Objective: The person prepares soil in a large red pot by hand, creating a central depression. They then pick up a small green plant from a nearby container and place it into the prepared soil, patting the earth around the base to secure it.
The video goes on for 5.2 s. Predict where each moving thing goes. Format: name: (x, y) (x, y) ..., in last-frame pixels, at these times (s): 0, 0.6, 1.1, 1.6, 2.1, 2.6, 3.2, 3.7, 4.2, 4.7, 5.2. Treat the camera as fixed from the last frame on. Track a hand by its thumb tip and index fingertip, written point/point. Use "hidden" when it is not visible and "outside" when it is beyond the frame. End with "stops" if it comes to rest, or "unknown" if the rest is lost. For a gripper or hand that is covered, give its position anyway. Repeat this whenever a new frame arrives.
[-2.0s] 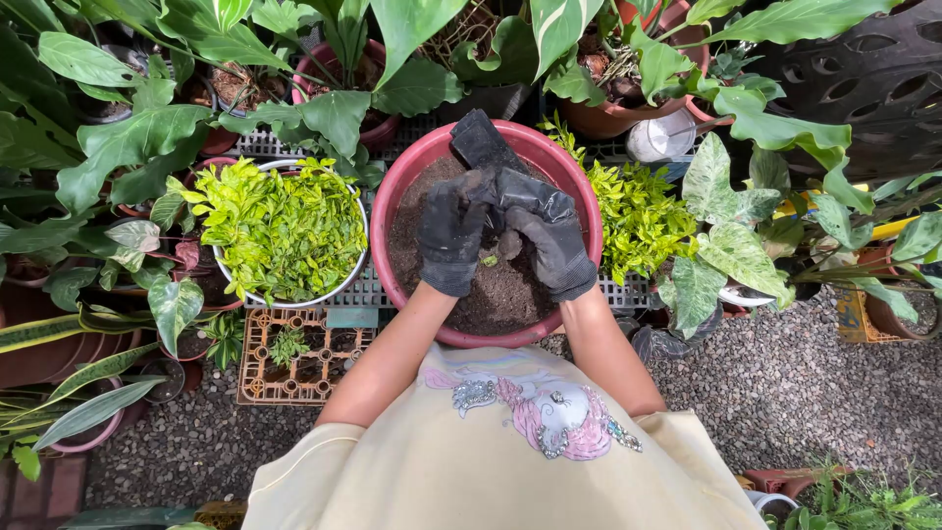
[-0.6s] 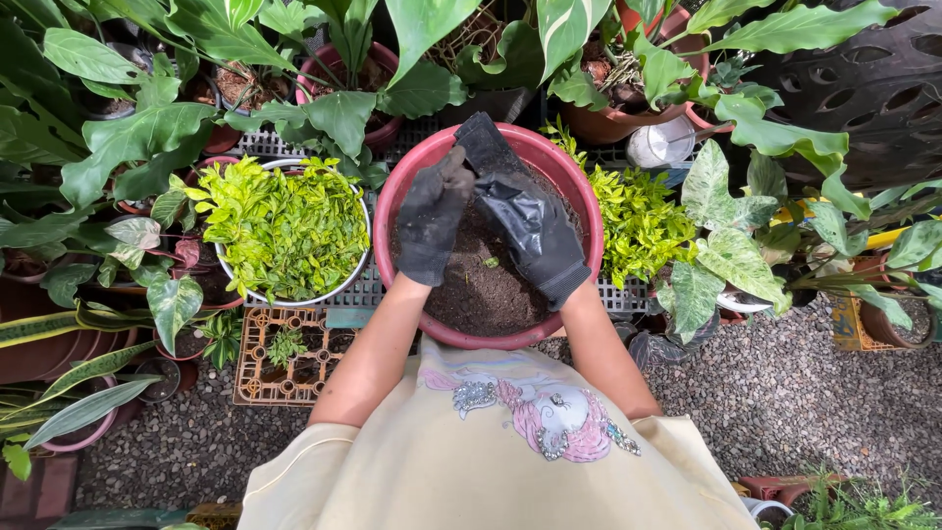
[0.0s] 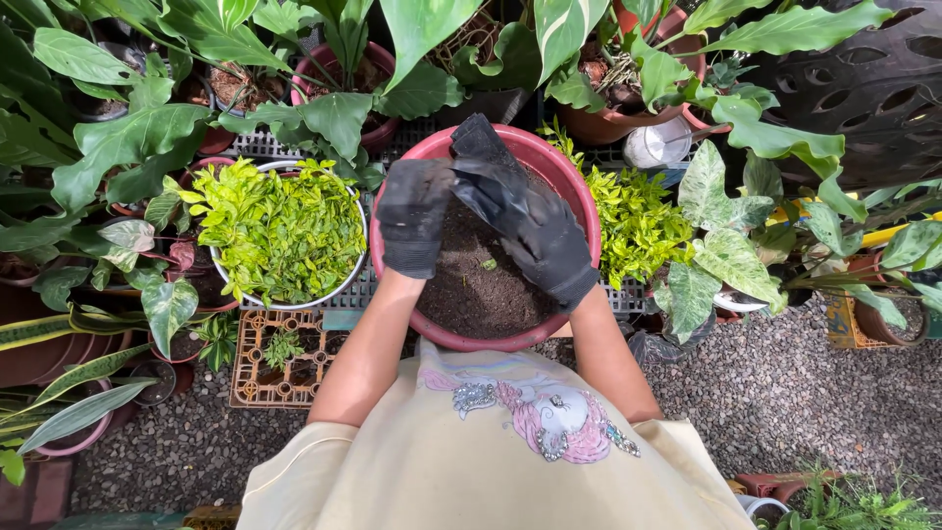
black plastic seedling bag: (487, 188) (486, 190) (478, 197) (483, 195) (493, 194) (500, 199) (520, 197) (520, 195) (533, 191) (520, 194) (503, 183)
left hand: (444, 180)/(443, 165) (442, 185)/(435, 169) (439, 189)/(428, 178) (438, 191)/(430, 179) (446, 199)/(442, 182) (463, 195)/(456, 180) (496, 201)/(473, 175) (482, 198)/(461, 188) (496, 218)/(497, 201) (503, 217)/(490, 188) (461, 200)/(464, 193)
right hand: (505, 241)/(499, 206) (557, 195)/(533, 185) (556, 199)/(554, 186) (542, 198)/(532, 206) (547, 200)/(551, 173) (492, 239)/(490, 231) (512, 212)/(508, 198) (512, 228)/(508, 213) (530, 202)/(521, 181) (520, 221)/(506, 213) (523, 219)/(515, 210)

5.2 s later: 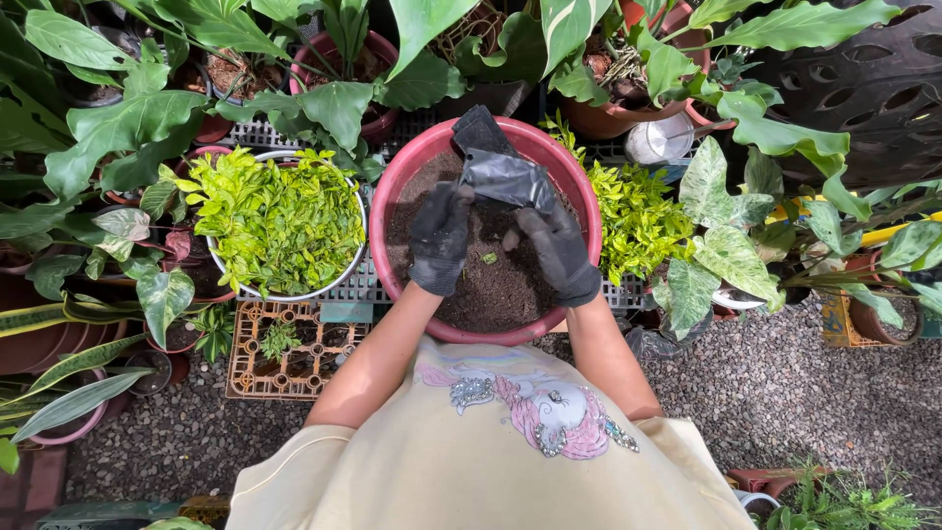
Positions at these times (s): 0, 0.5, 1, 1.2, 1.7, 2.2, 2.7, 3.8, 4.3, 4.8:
black plastic seedling bag: (505, 180) (488, 184) (499, 200) (501, 192) (503, 196) (507, 208) (505, 216) (505, 211) (484, 213) (487, 214)
small green leaf sprig: (489, 258) (489, 258) (489, 258) (489, 258) (489, 258) (489, 258) (489, 258) (489, 258) (489, 258) (494, 239)
left hand: (462, 196)/(465, 190) (448, 190)/(463, 192) (447, 195)/(465, 203) (449, 198)/(453, 176) (453, 203)/(451, 182) (466, 205)/(473, 196) (471, 218)/(476, 210) (499, 215)/(490, 215) (463, 216)/(470, 197) (468, 214)/(473, 199)
right hand: (524, 216)/(516, 207) (547, 212)/(531, 190) (517, 234)/(514, 217) (527, 213)/(531, 197) (528, 210)/(527, 185) (535, 208)/(531, 190) (542, 204)/(535, 188) (516, 251)/(511, 241) (532, 251)/(530, 233) (474, 290)/(462, 282)

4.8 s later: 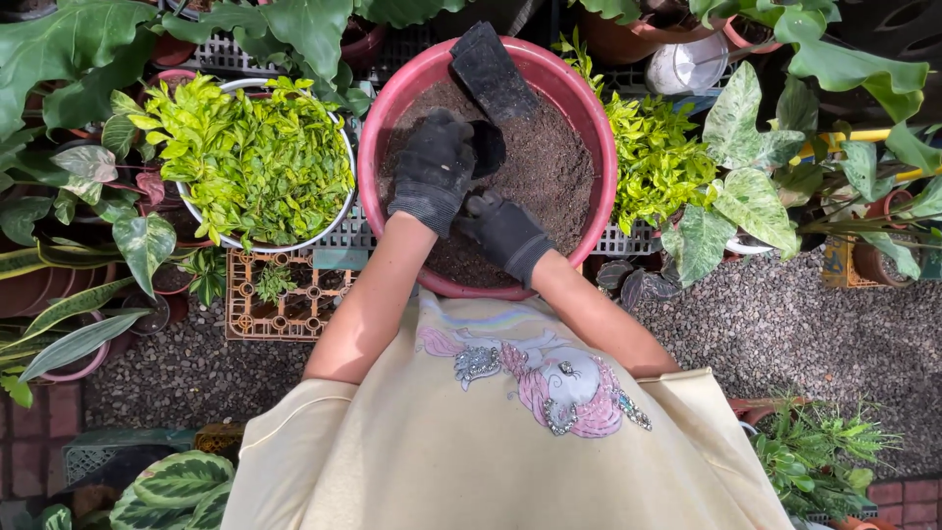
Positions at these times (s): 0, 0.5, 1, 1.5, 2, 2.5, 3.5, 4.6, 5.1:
black plastic seedling bag: (486, 149) (498, 153) (496, 156) (495, 157) (488, 153) (496, 160) (507, 161) (503, 142) (513, 129)
small green leaf sprig: (495, 183) (503, 160) (494, 150) (489, 141) (486, 160) (484, 174) hidden hidden hidden
left hand: (464, 148)/(470, 130) (493, 162)/(506, 141) (497, 162)/(503, 146) (490, 162)/(496, 152) (461, 156)/(473, 137) (472, 162)/(480, 143) (500, 147)/(498, 124) (479, 145)/(478, 113) (498, 139)/(516, 104)
right hand: (470, 233)/(457, 224) (512, 167)/(510, 142) (503, 153)/(498, 128) (504, 163)/(497, 136) (497, 230)/(498, 172) (529, 185)/(526, 165) (524, 157)/(513, 126) (508, 234)/(494, 183) (525, 136)/(525, 86)

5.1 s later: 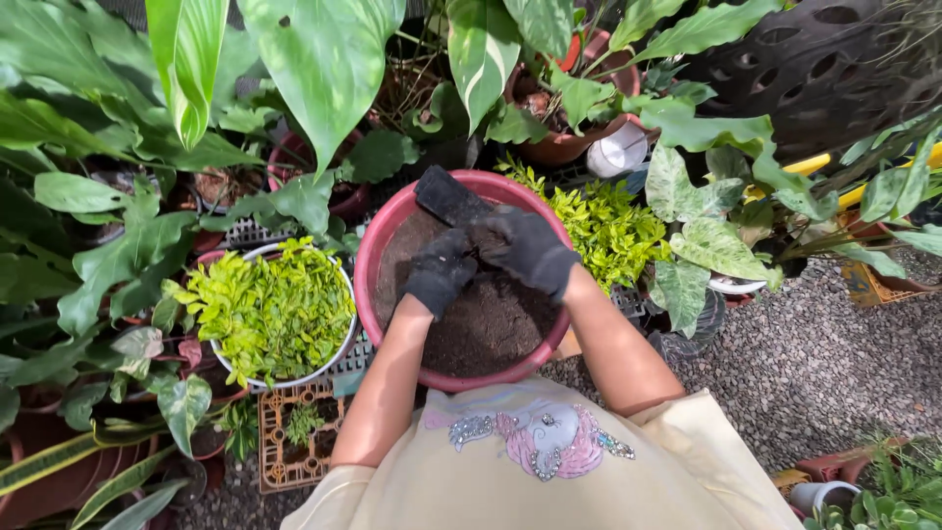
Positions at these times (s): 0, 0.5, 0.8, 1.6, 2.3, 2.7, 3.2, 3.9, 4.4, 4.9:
black plastic seedling bag: (483, 253) (486, 268) (490, 273) (481, 285) (483, 288) (477, 292) (479, 293) (478, 290) (475, 292) (471, 276)
left hand: (473, 263)/(481, 236) (466, 270)/(469, 251) (471, 275)/(476, 257) (473, 291)/(478, 268) (462, 293)/(472, 268) (469, 291)/(468, 265) (467, 290)/(469, 263) (462, 293)/(461, 266) (458, 291)/(458, 269) (443, 269)/(448, 255)
right hand: (488, 256)/(479, 222) (519, 271)/(519, 267) (505, 342)/(487, 311) (485, 278)/(477, 258) (505, 343)/(498, 326) (485, 292)/(484, 276) (493, 315)/(474, 289) (491, 283)/(498, 273) (501, 292)/(499, 266) (484, 292)/(475, 282)

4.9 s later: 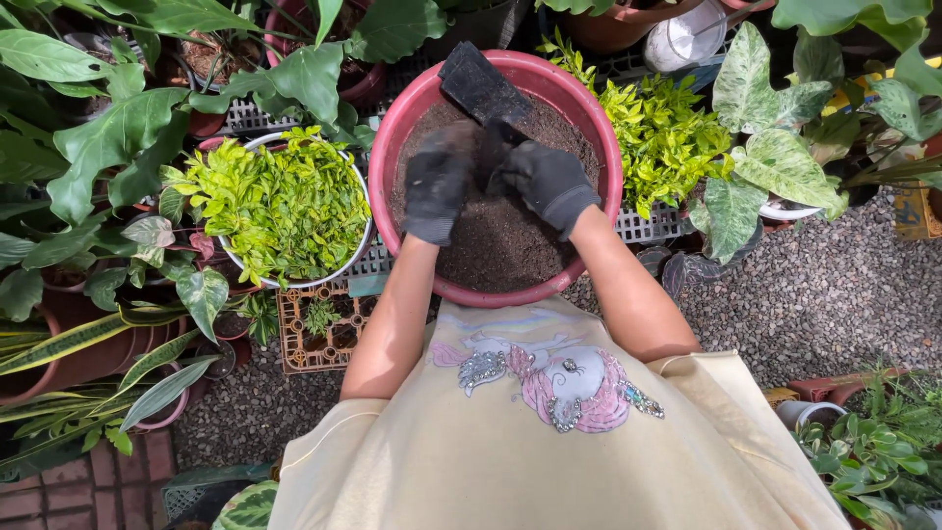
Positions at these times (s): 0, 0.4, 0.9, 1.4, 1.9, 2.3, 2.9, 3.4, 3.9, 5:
black plastic seedling bag: (496, 159) (509, 155) (503, 156) (507, 152) (501, 163) (503, 156) (511, 158) (513, 146) (525, 142) (523, 145)
left hand: (461, 149)/(468, 132) (474, 169)/(495, 158) (473, 178)/(477, 165) (466, 170)/(478, 167) (464, 154)/(501, 151) (472, 169)/(499, 157) (473, 158)/(502, 144) (452, 149)/(501, 140) (473, 145)/(498, 135) (471, 146)/(499, 121)
right hand: (510, 179)/(500, 166) (513, 172)/(510, 151) (513, 192)/(509, 165) (516, 187)/(510, 162) (516, 197)/(508, 175) (515, 190)/(507, 169) (485, 205)/(512, 115) (499, 205)/(519, 121) (496, 187)/(505, 153) (498, 194)/(524, 125)

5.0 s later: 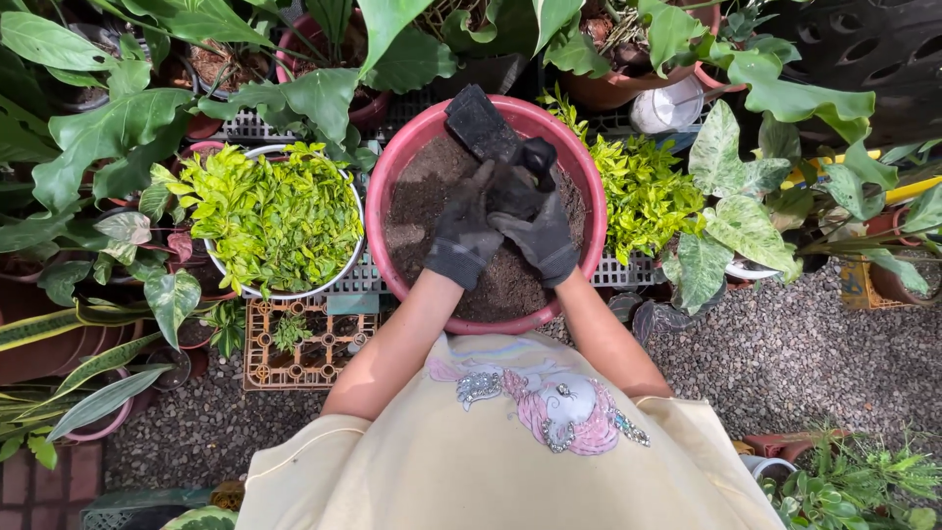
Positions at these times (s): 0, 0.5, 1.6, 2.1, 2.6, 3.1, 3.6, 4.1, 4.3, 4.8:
black plastic seedling bag: (520, 183) (494, 202) (474, 197) (485, 197) (494, 193) (498, 199) (497, 210) (505, 204) stops
left hand: (470, 178)/(498, 158) (458, 183)/(488, 175) (440, 176)/(487, 176) (451, 180)/(482, 174) (470, 183)/(473, 178) (492, 180)/(486, 183) (485, 196)/(472, 197) (492, 204)/(498, 182) (505, 213)/(504, 185) (492, 211)/(504, 178)
right hand: (492, 226)/(523, 164) (487, 246)/(508, 157) (507, 238)/(508, 226) (524, 195)/(529, 176) (521, 188)/(534, 184) (520, 233)/(524, 205) (512, 248)/(506, 207) (523, 202)/(517, 179) (500, 200)/(495, 173) (512, 262)/(508, 212)

